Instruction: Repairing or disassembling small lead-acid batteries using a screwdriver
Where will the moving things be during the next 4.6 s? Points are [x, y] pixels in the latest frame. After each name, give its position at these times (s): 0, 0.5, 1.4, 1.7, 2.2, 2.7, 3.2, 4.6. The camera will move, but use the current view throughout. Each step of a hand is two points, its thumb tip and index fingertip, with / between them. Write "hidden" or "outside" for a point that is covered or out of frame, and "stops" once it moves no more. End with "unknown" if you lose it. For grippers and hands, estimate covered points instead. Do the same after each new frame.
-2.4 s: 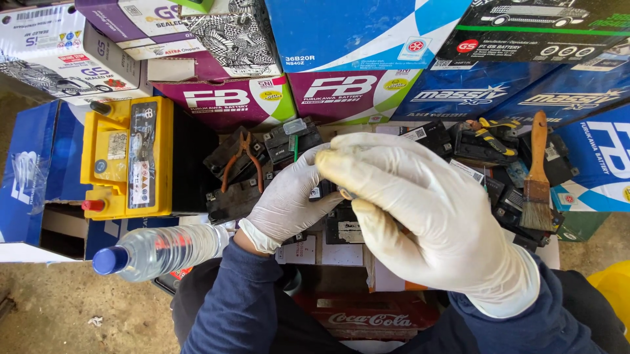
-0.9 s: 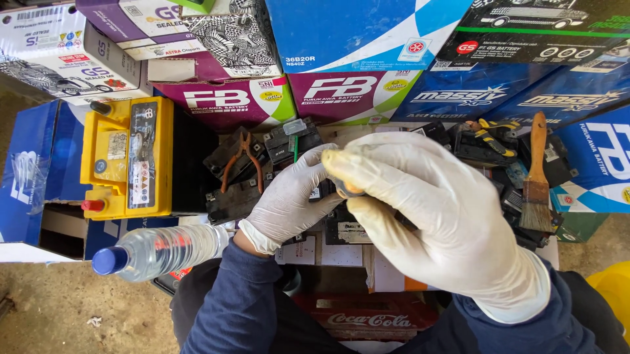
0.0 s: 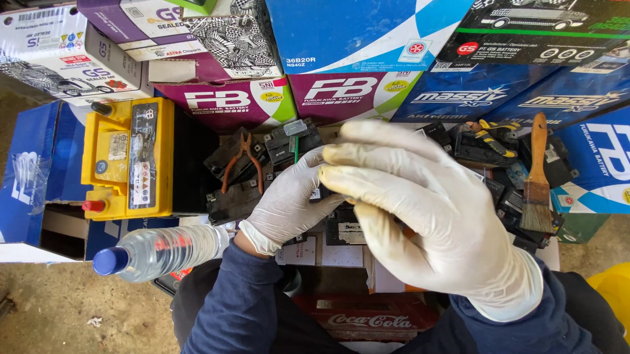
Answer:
screwdriver with black and orange handle: [350, 200] [349, 197] [348, 192] [359, 204] [357, 189] [361, 186] [359, 204] [357, 195]
left hand: [345, 195]/[350, 171] [342, 195]/[346, 180] [342, 197]/[345, 182] [344, 195]/[349, 178] [343, 197]/[345, 182] [342, 197]/[345, 182] [343, 196]/[343, 164] [334, 194]/[344, 159]
right hand: [353, 206]/[331, 171] [340, 214]/[339, 170] [355, 201]/[346, 164] [344, 216]/[340, 171] [360, 199]/[358, 158] [372, 198]/[353, 159] [343, 220]/[338, 167] [351, 203]/[337, 162]

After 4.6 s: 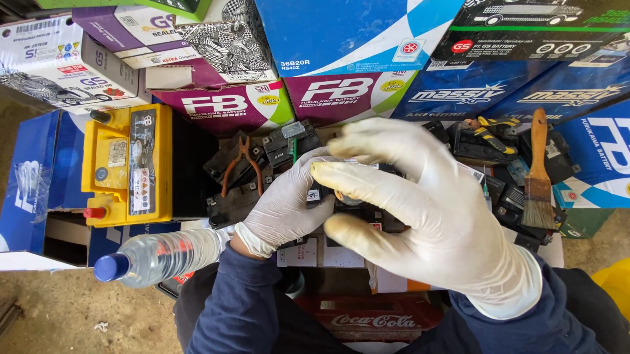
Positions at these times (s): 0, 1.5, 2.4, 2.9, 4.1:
screwdriver with black and orange handle: [348, 198] [459, 137] [416, 140] [403, 149] [358, 195]
left hand: [331, 196]/[340, 160] [340, 191]/[347, 189] [341, 194]/[345, 184] [340, 194]/[342, 191] [341, 196]/[346, 177]
right hand: [342, 205]/[326, 165] [479, 123]/[502, 58] [427, 133]/[454, 83] [404, 143]/[434, 98] [344, 214]/[341, 159]

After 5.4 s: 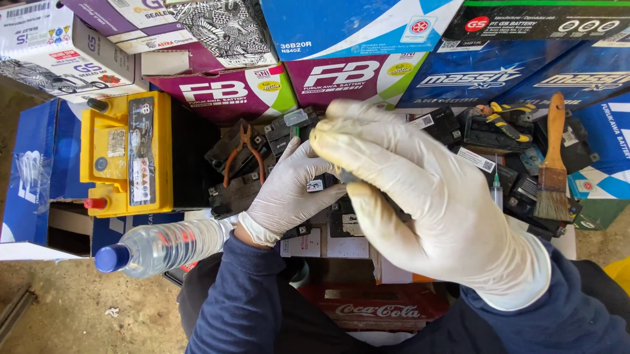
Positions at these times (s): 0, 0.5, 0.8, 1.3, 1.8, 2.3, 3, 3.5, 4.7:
left hand: [348, 188]/[349, 171] [340, 191]/[347, 172] [341, 192]/[347, 179] [341, 193]/[346, 180] [339, 194]/[345, 176] [339, 190]/[345, 180] [340, 189]/[345, 184] [345, 190]/[349, 172] [342, 192]/[345, 145]
right hand: [346, 193]/[331, 140] [334, 192]/[326, 143] [334, 186]/[331, 135] [351, 185]/[333, 136] [374, 176]/[340, 137] [343, 199]/[335, 145] [342, 191]/[337, 134] [357, 187]/[333, 138] [366, 182]/[334, 137]

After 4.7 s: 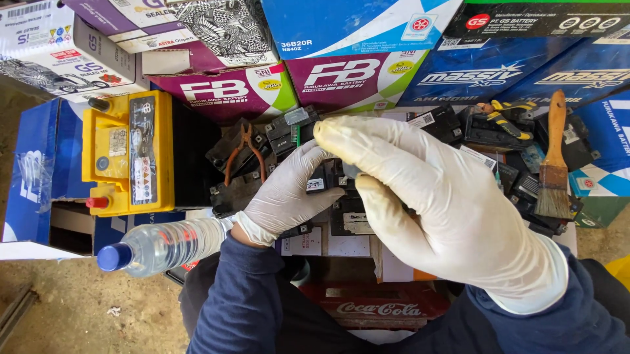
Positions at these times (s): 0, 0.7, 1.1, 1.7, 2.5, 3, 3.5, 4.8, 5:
screwdriver with black and orange handle: [350, 170] [349, 178] [348, 180] [350, 180] [353, 181] hidden hidden [362, 161] [350, 171]
left hand: [339, 190]/[342, 144] [342, 188]/[345, 176] [345, 185]/[349, 162] [344, 187]/[345, 150] [340, 190]/[343, 175] [342, 189]/[350, 158] [344, 189]/[353, 161] [345, 188]/[348, 177] [343, 187]/[346, 171]
right hand: [361, 180]/[328, 134] [357, 182]/[331, 140] [343, 189]/[329, 148] [342, 186]/[322, 148] [331, 186]/[331, 145] [332, 188]/[321, 143] [332, 183]/[328, 147] [338, 164]/[351, 122] [351, 184]/[330, 135]

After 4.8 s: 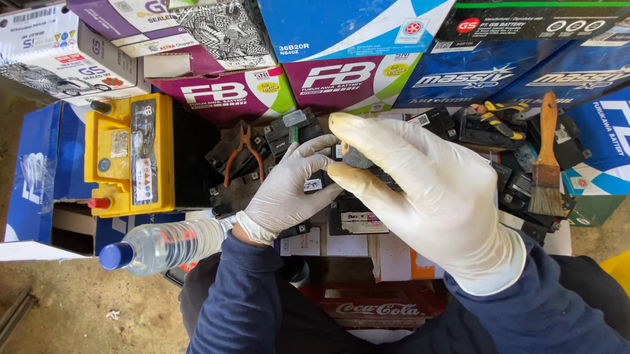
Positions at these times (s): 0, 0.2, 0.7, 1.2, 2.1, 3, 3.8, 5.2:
screwdriver with black and orange handle: [355, 158] [344, 168] [338, 173] [335, 178] [335, 166] [324, 157] [335, 144] [328, 146]
left hand: [342, 187]/[344, 177] [340, 187]/[342, 171] [338, 189]/[342, 176] [337, 190]/[346, 160] [342, 186]/[348, 153] [340, 183]/[341, 153] [341, 187]/[339, 166] [342, 185]/[341, 145]
right hand: [332, 162]/[343, 121] [345, 181]/[324, 133] [333, 181]/[321, 131] [327, 183]/[314, 135] [352, 178]/[307, 125] [333, 170]/[292, 121] [348, 150]/[320, 97] [340, 153]/[302, 101]

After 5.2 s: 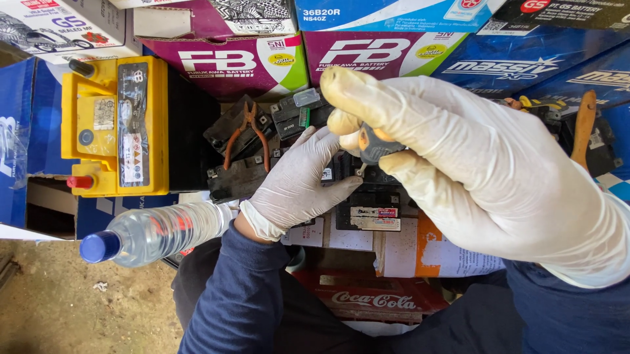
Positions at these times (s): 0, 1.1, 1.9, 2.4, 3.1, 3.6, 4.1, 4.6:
screwdriver with black and orange handle: [374, 146] [371, 140] [342, 175] [344, 174] [347, 172] [332, 189] [348, 185] [348, 186]
left hand: [359, 178]/[363, 134] [357, 178]/[360, 142] [355, 178]/[362, 136] [352, 179]/[359, 151] [351, 181]/[362, 165] [358, 179]/[360, 157] [358, 178]/[355, 166] [358, 178]/[362, 167]
right hand: [386, 155]/[349, 83] [389, 146]/[353, 72] [359, 182]/[313, 130] [323, 178]/[302, 150] [342, 169]/[330, 132] [329, 183]/[323, 149] [347, 193]/[326, 145] [334, 180]/[341, 140]

